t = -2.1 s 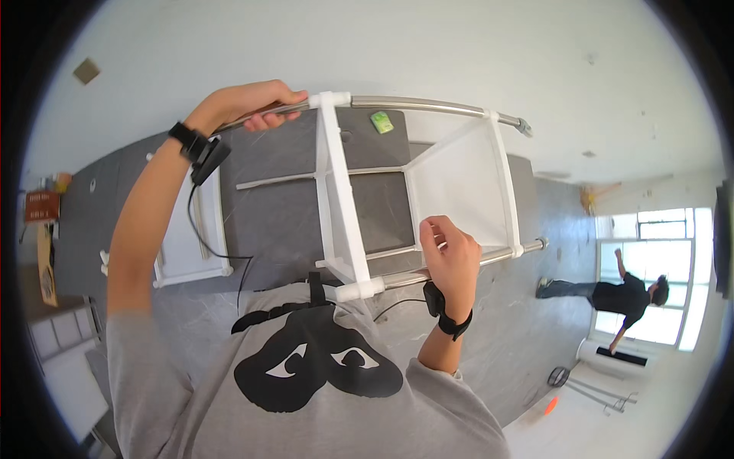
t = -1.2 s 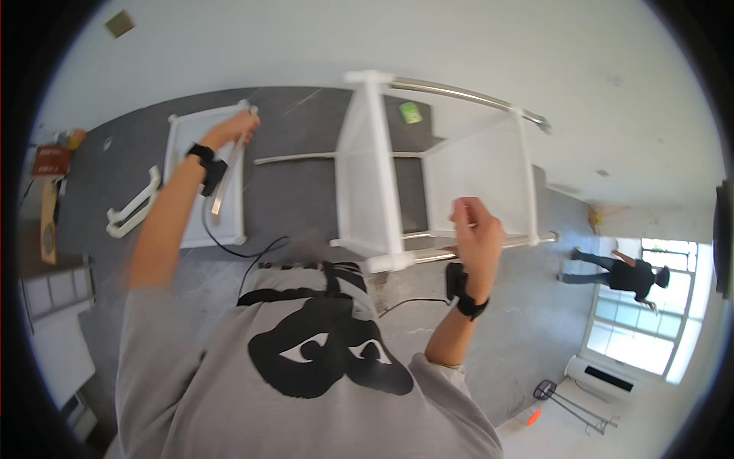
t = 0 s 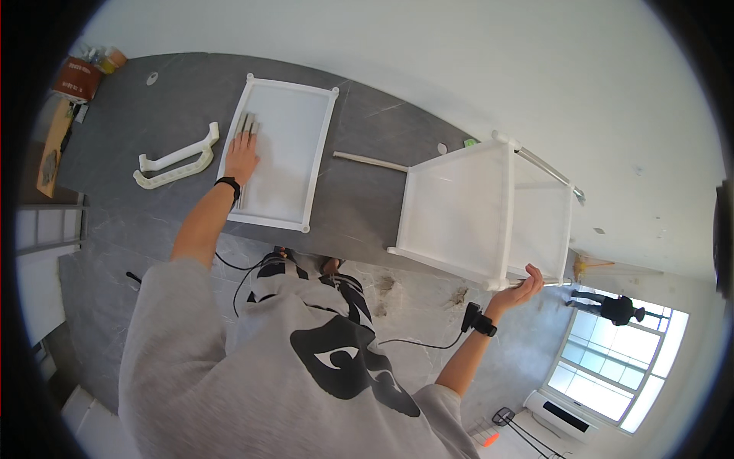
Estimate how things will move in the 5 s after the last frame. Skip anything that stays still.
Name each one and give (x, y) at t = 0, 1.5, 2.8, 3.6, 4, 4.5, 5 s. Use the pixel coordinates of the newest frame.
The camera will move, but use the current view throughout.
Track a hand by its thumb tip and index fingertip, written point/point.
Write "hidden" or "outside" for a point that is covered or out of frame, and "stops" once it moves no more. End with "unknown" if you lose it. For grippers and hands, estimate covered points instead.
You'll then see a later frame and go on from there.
short steel tube: (244, 161) (258, 175) stops
short steel tube: (369, 161) (369, 161) (344, 180) (312, 219) (310, 219) (318, 225) (332, 225)
white plastic shelf tray: (454, 212) (454, 212) (446, 180) (441, 194) (446, 199) (456, 204) (443, 201)
white cart base with steel legs and casters: (539, 224) (539, 224) (525, 233) (515, 252) (496, 237) (513, 248) (504, 236)
left hand: (258, 159)/(256, 136) (326, 225)/(330, 221) (347, 207)/(361, 186) (336, 236)/(340, 225) (337, 238)/(338, 227) (349, 242)/(344, 233) (356, 236)/(353, 233)
right hand: (532, 277)/(528, 267) (406, 261)/(417, 252) (403, 271)/(413, 270) (411, 278)/(421, 277) (428, 281)/(447, 268) (446, 288)/(465, 281) (456, 280)/(466, 272)

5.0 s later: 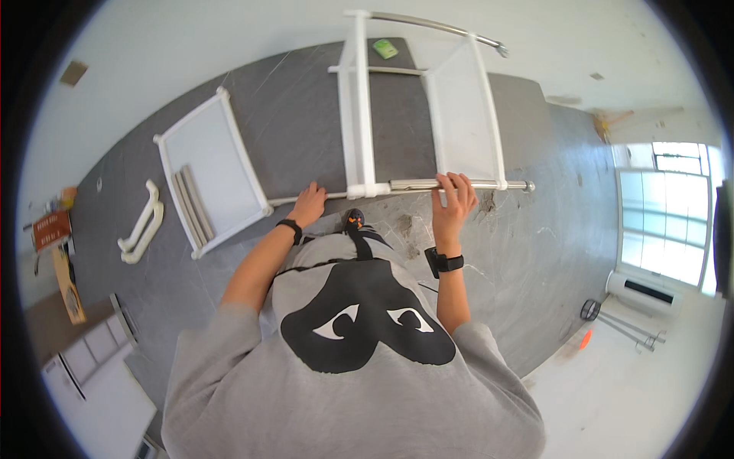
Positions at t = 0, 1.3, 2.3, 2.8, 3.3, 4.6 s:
short steel tube: (300, 199) (300, 192) (285, 190) (234, 207) (193, 204) (215, 173)
white plastic shelf tray: (357, 115) (352, 106) (372, 127) (321, 110) (298, 111) (303, 107)
white cart base with steel legs and casters: (461, 115) (469, 120) (503, 159) (477, 125) (442, 104) (443, 105)
left hand: (325, 197)/(322, 195) (341, 196)/(335, 187) (348, 205)/(341, 193) (305, 218)/(289, 199) (270, 196)/(251, 183) (180, 161)/(174, 183)
right hand: (433, 190)/(436, 176) (449, 197)/(475, 182) (425, 220)/(439, 217) (437, 215)/(458, 211) (423, 166)/(444, 161) (420, 156)/(440, 158)

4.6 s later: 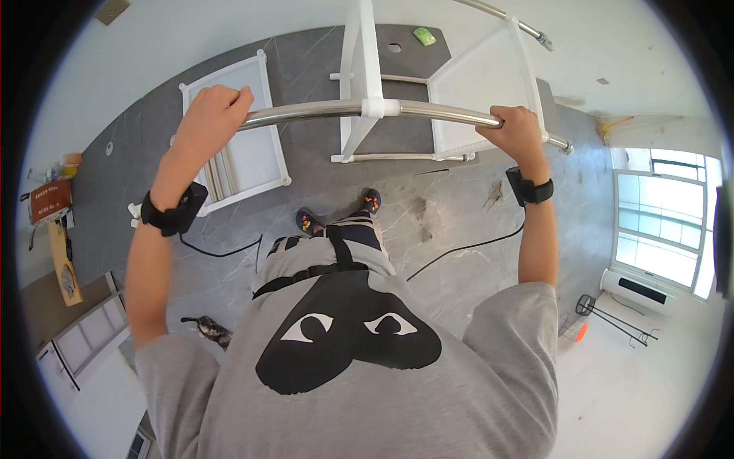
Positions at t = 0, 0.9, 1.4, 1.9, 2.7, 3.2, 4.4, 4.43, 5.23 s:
short steel tube: (273, 116) (279, 111) (287, 113) (278, 105) (276, 112) (273, 118) (263, 115) (266, 114) (254, 72)
white plastic shelf tray: (359, 71) (365, 60) (363, 61) (366, 55) (362, 53) (359, 55) (343, 59) (343, 58) (356, 23)
white cart base with steel legs and casters: (482, 90) (492, 87) (499, 87) (503, 90) (499, 88) (503, 80) (474, 51) (478, 54) (498, 69)
left hand: (249, 89)/(231, 115) (250, 98)/(226, 131) (245, 132)/(242, 105) (213, 130)/(215, 137) (230, 126)/(209, 127) (227, 143)/(208, 143) (191, 165)/(186, 145) (211, 168)/(210, 140) (213, 56)/(224, 79)
right hand: (480, 124)/(497, 127) (479, 123)/(500, 128) (482, 123)/(501, 127) (480, 123)/(499, 129) (479, 124)/(497, 128) (471, 122)/(494, 126) (361, 109)/(365, 70) (362, 109)/(366, 73) (332, 86)/(337, 73)

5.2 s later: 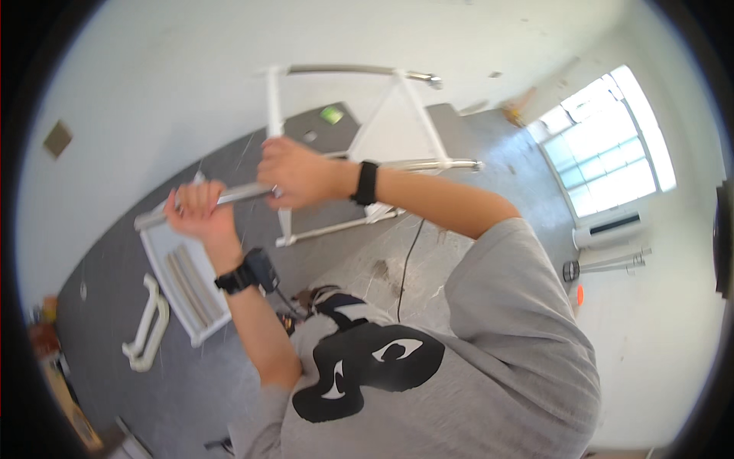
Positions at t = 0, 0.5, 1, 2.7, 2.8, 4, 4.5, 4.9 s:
short steel tube: (209, 201) (209, 196) (210, 240) (253, 282) (255, 282) (211, 344) (217, 256) (205, 265)
white plastic shelf tray: (276, 135) (281, 147) (275, 160) (277, 185) (278, 185) (283, 195) (287, 187) (287, 187)
white cart base with steel legs and casters: (398, 132) (405, 138) (401, 137) (396, 139) (396, 140) (377, 128) (384, 127) (384, 127)
left hand: (171, 193)/(186, 212) (164, 220)/(168, 218) (245, 224)/(230, 229) (300, 241)/(278, 249) (301, 239)/(278, 251) (248, 313)/(239, 307) (243, 291)/(244, 285) (229, 292)/(224, 285)
right hand: (275, 197)/(275, 184) (266, 194)/(276, 178) (275, 229)/(280, 205) (309, 239)/(299, 221) (309, 240)/(299, 223) (322, 232)/(312, 218) (352, 248)/(338, 210) (368, 234)/(386, 204)

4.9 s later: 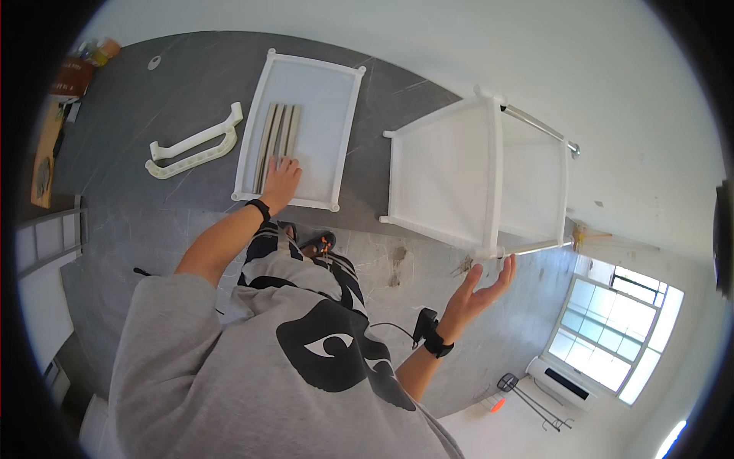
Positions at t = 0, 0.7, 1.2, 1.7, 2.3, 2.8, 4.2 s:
short steel tube: (292, 143) (275, 146) (272, 149) (264, 156) (303, 164) stops
white plastic shelf tray: (443, 174) (443, 174) (443, 174) (443, 174) (443, 174) (447, 170) (392, 144)
white cart base with steel legs and casters: (531, 187) (531, 187) (531, 187) (531, 187) (531, 187) (535, 185) (493, 186)
left hand: (292, 182)/(293, 173) (275, 189)/(274, 171) (277, 142)/(270, 118) (267, 147)/(257, 124) (389, 177)/(405, 146) (442, 162)/(480, 140) (391, 238)/(381, 230)
right hand: (481, 265)/(509, 258) (502, 266)/(520, 261) (519, 274)/(529, 265) (499, 265)/(509, 255) (528, 260)/(546, 261) (528, 231)/(538, 228) (418, 241)/(427, 232)

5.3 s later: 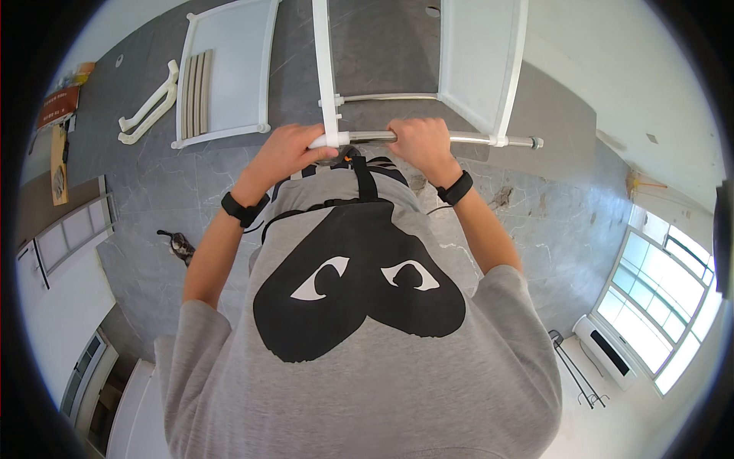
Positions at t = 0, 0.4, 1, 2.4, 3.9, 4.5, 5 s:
white plastic shelf tray: (325, 52) (321, 48) (312, 51) (289, 39) outside (365, 65) (336, 60)
white cart base with steel legs and casters: (479, 57) (465, 50) (459, 42) (455, 51) (500, 77) (521, 85) (534, 79)
left hand: (337, 154)/(330, 137) (340, 133)/(327, 123) (334, 143)/(320, 130) (288, 150)/(284, 135) (272, 78)/(273, 72) (316, 162)/(306, 148) (281, 140)/(276, 131)
right hand: (389, 139)/(395, 133) (393, 114)/(405, 111) (400, 119)/(417, 119) (341, 129)/(352, 117) (386, 140)/(409, 138) (554, 129)/(542, 152) (573, 136)/(559, 164)

